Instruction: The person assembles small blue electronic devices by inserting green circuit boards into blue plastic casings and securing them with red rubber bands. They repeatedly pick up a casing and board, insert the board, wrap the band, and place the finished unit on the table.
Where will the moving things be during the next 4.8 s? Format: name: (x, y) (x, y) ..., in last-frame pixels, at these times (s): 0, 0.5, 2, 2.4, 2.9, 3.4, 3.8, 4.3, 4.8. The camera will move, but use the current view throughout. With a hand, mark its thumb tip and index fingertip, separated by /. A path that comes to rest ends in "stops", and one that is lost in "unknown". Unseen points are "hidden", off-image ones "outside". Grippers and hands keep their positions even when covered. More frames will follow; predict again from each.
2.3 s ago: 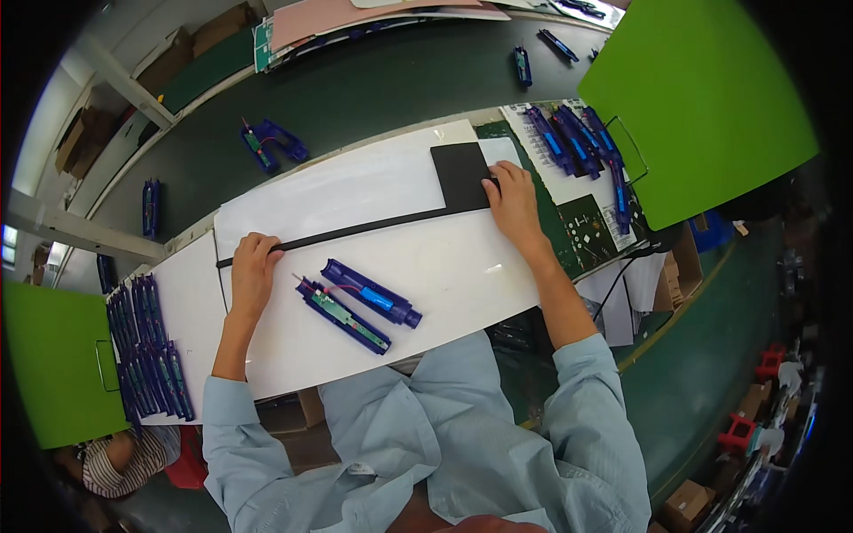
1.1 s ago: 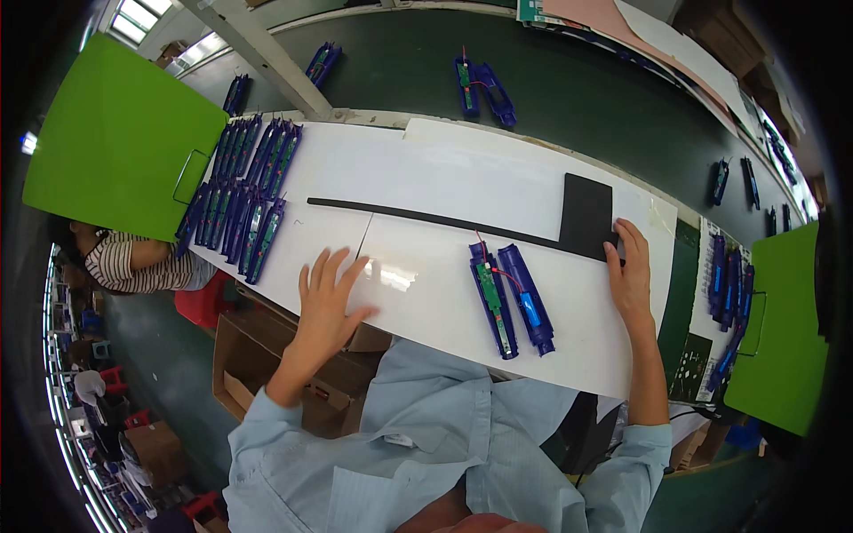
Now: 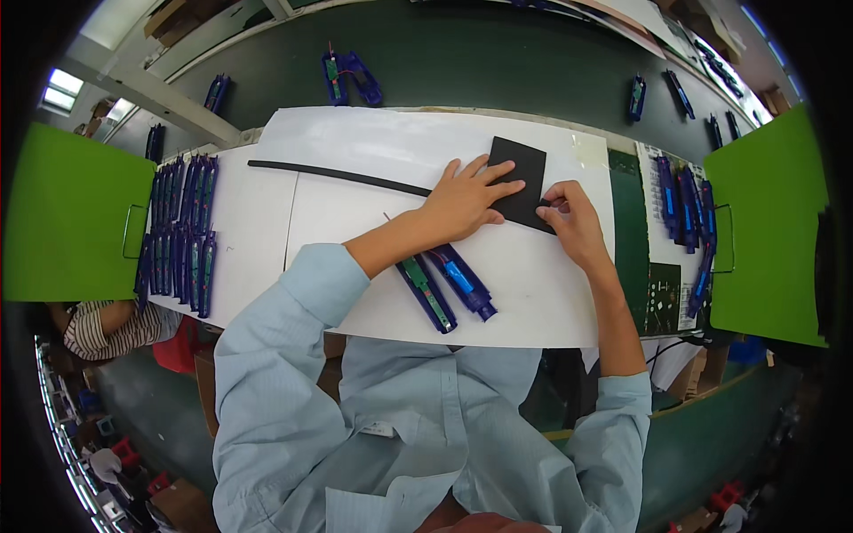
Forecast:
blue casing with green circuit board: (422, 284) (400, 275) (392, 288) (392, 282) (382, 279) (386, 279) (381, 277) (390, 279) (390, 278)
blue casing with battery: (461, 277) (432, 269) (423, 275) (425, 278) (409, 280) (397, 290) (391, 293) stops
left hand: (500, 222)/(518, 187) (441, 347)/(458, 327) (407, 265)/(409, 245) (418, 279)/(415, 271) (404, 305)/(397, 290) (404, 313)/(403, 304) (412, 331)/(403, 309) (424, 360)/(415, 324) (423, 360)/(415, 324)
right hand: (543, 215)/(550, 200) (546, 228)/(551, 218) (432, 264)/(438, 257) (432, 269)/(431, 264) (424, 284)/(421, 277) (415, 304)/(404, 289) (411, 295)/(407, 288) (414, 295)/(418, 293) (415, 300)/(412, 296)

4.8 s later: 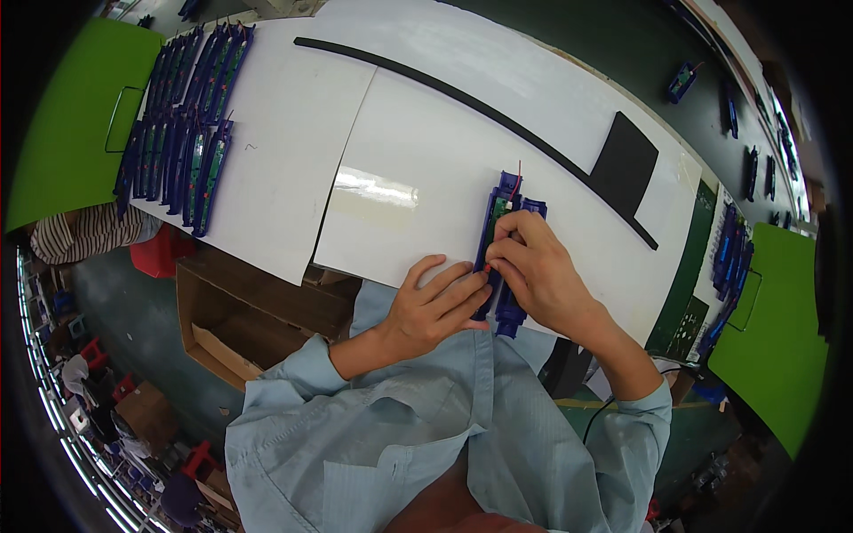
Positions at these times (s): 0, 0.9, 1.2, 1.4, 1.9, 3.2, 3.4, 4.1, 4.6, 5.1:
white backing sheet with black foam: (497, 83) (497, 83) (497, 83) (521, 114) (558, 117) (516, 93) (520, 91) (525, 100) stops
blue casing with green circuit board: (493, 241) (652, 72) (636, 2) stops
blue casing with battery: (516, 273) (646, 124) (642, 17) stops
blue casing with green circuit board: (681, 83) (681, 83) (681, 83) (681, 83) (664, 53) (492, 247) (492, 247) (497, 223) stops
blue casing with battery: (730, 109) (730, 109) (730, 109) (722, 93) (729, 127) (547, 250) (547, 250) (547, 239) (543, 240) (541, 243)
small black foam pad: hidden hidden hidden hidden hidden (665, 152) (672, 159) (559, 267) (549, 272) (550, 269)
left hand: (479, 328)/(485, 290) (536, 144)/(551, 124) (601, 156)/(619, 126) (588, 209)/(618, 194) (642, 96)/(652, 91) (628, 217)/(655, 191) (630, 218)/(657, 191) (522, 314)/(541, 300) (518, 316)/(539, 296) (516, 318)/(539, 296)
right hand: (499, 266)/(499, 261) (574, 148)/(580, 98) (672, 80)/(690, 71) (712, 105)/(729, 102) (734, 157)/(736, 155) (663, 154)/(668, 148) (669, 154)/(673, 152) (574, 264)/(573, 258) (558, 263)/(564, 258) (565, 233)/(573, 230)

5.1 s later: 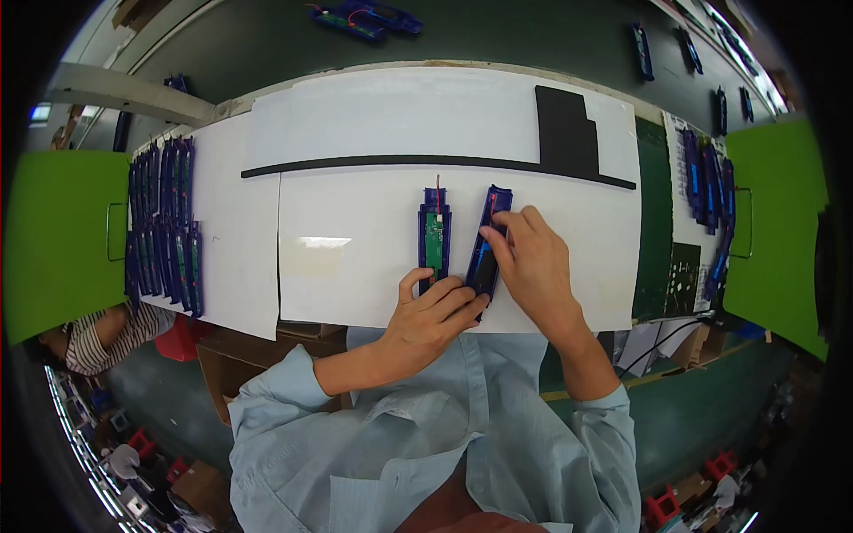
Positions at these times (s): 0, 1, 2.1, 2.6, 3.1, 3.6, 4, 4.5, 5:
blue casing with green circuit board: (435, 241) (434, 258) (432, 254) (434, 256) (434, 255) (432, 254) (430, 253) (429, 252) outside
blue casing with battery: (489, 247) (477, 264) (459, 265) (461, 267) (460, 269) (453, 274) (454, 276) (461, 273) (457, 4)
small black foam pad: (485, 270) (476, 288) hidden hidden hidden hidden hidden (467, 291) hidden
left hand: (470, 326)/(483, 300) (454, 254)/(455, 243) (440, 287)/(434, 281) (441, 308)/(432, 290) (449, 342)/(440, 301) (447, 338)/(439, 300) (448, 339)/(439, 299) (435, 332)/(433, 300) (451, 45)/(452, 27)
right hand: (488, 231)/(498, 225) (468, 255)/(467, 246) (447, 263)/(442, 253) (448, 263)/(450, 259) (447, 274)/(450, 270) (446, 278)/(443, 274) (448, 281)/(440, 275) (464, 315)/(464, 254) (518, 23)/(521, 10)

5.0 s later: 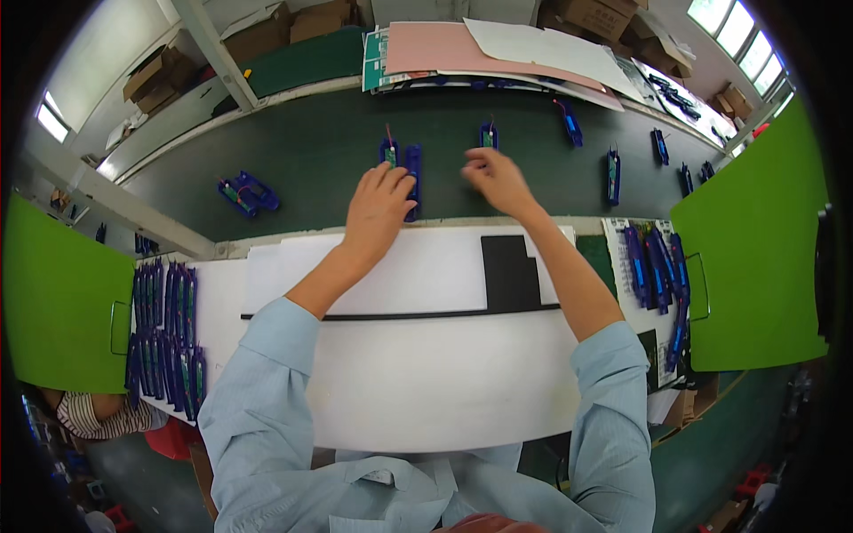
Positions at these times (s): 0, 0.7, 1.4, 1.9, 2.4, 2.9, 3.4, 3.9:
blue casing with green circuit board: (389, 167) (354, 183) stops
blue casing with battery: (413, 181) (376, 189) stops
blue casing with green circuit board: (488, 141) (462, 157) (456, 165) (387, 380) (396, 404) (396, 404) (399, 375) (403, 373)
blue casing with battery: (569, 123) (538, 145) (500, 338) (457, 372) (457, 372) (457, 372) (464, 360) (467, 364)
small black foam pad: hidden hidden hidden (531, 270) (534, 261) (539, 269) (471, 383) (463, 390)
left hand: (414, 207)/(414, 190) (470, 202)/(475, 192) (447, 200)/(447, 182) (397, 422)/(393, 405) (516, 306)/(527, 280) (521, 309)/(520, 267) (444, 429)/(459, 415) (443, 434)/(460, 419)
right hand: (472, 171)/(474, 156) (549, 172)/(547, 163) (508, 395)/(508, 372) (529, 306)/(530, 288) (535, 271)/(536, 255) (539, 265)/(546, 258) (478, 371)/(479, 368) (466, 377)/(472, 368)

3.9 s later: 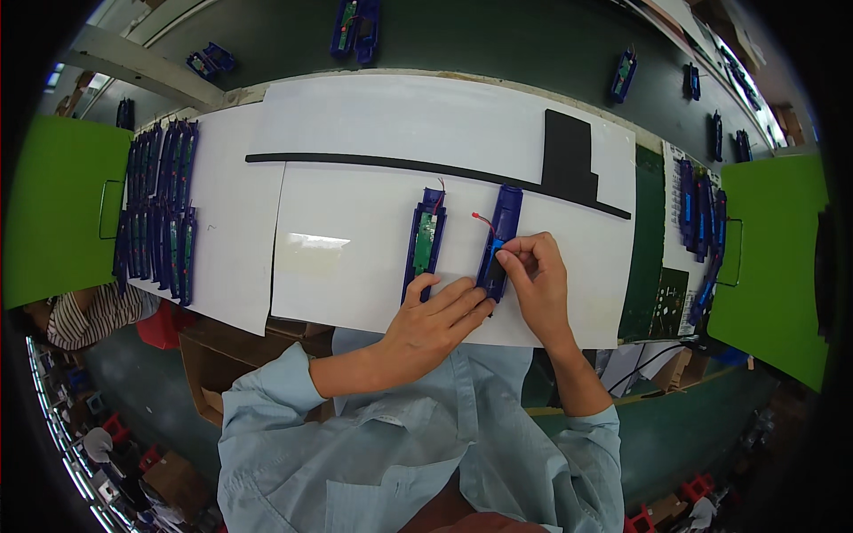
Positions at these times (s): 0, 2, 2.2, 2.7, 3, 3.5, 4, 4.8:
blue casing with green circuit board: (425, 243) (415, 257) (415, 256) (414, 255) (420, 254) (418, 251) (416, 250) (421, 79)
blue casing with battery: (498, 244) (442, 275) (444, 276) (444, 279) (442, 280) (436, 271) (431, 268) (459, 115)
small black foam pad: (494, 272) hidden hidden hidden hidden hidden hidden (464, 123)
left hand: (463, 321)/(486, 306) (419, 287)/(416, 273) (423, 285)/(418, 275) (428, 300)/(425, 281) (439, 333)/(437, 302) (439, 332)/(438, 303) (437, 332)/(437, 303) (415, 166)/(424, 142)
right hand: (499, 257)/(506, 248) (429, 273)/(427, 265) (435, 272)/(433, 261) (434, 273)/(434, 264) (439, 270)/(439, 264) (438, 271)/(439, 266) (437, 277)/(437, 271) (458, 151)/(450, 109)

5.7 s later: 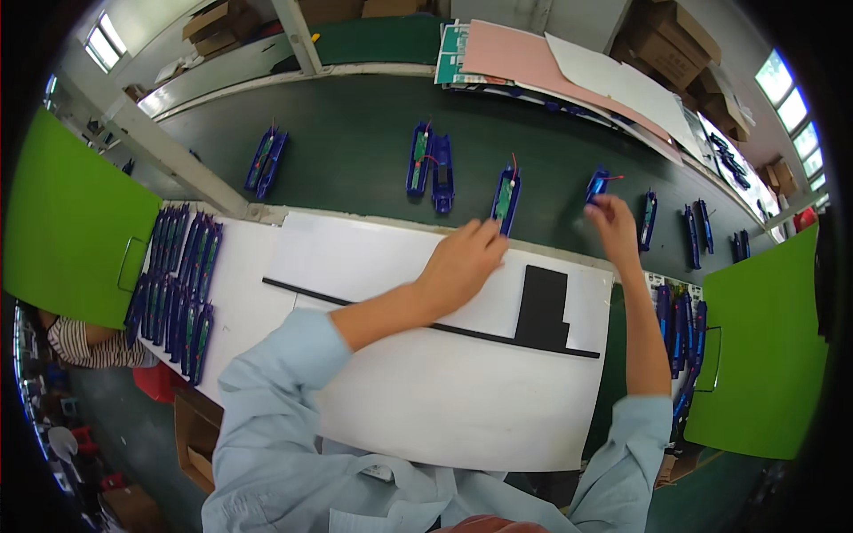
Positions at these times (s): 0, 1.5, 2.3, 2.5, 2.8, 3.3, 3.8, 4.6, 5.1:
blue casing with green circuit board: (505, 203) (431, 375) (431, 378) (432, 377) (434, 377) (426, 384) (428, 382) (430, 389) (436, 385)
blue casing with battery: (597, 188) (452, 396) (456, 391) (456, 390) (454, 396) (447, 398) (449, 402) (449, 407) (454, 408)
small black foam pad: (565, 334) (483, 416) (451, 412) (453, 407) (451, 411) (443, 416) (447, 419) hidden hidden
left hand: (494, 270)/(492, 257) (449, 423)/(459, 412) (438, 449)/(447, 437) (439, 449)/(448, 437) (435, 449)/(444, 435) (429, 385)/(432, 378) (429, 403)/(426, 394) (425, 418)/(425, 407) (427, 446)/(430, 430)
right hand: (585, 215)/(592, 205) (494, 407)/(495, 401) (455, 399)/(460, 393) (465, 391)/(470, 384) (453, 382)/(453, 376) (446, 389)/(447, 383) (447, 391)/(450, 386) (434, 400)/(434, 393) (438, 401)/(443, 396)

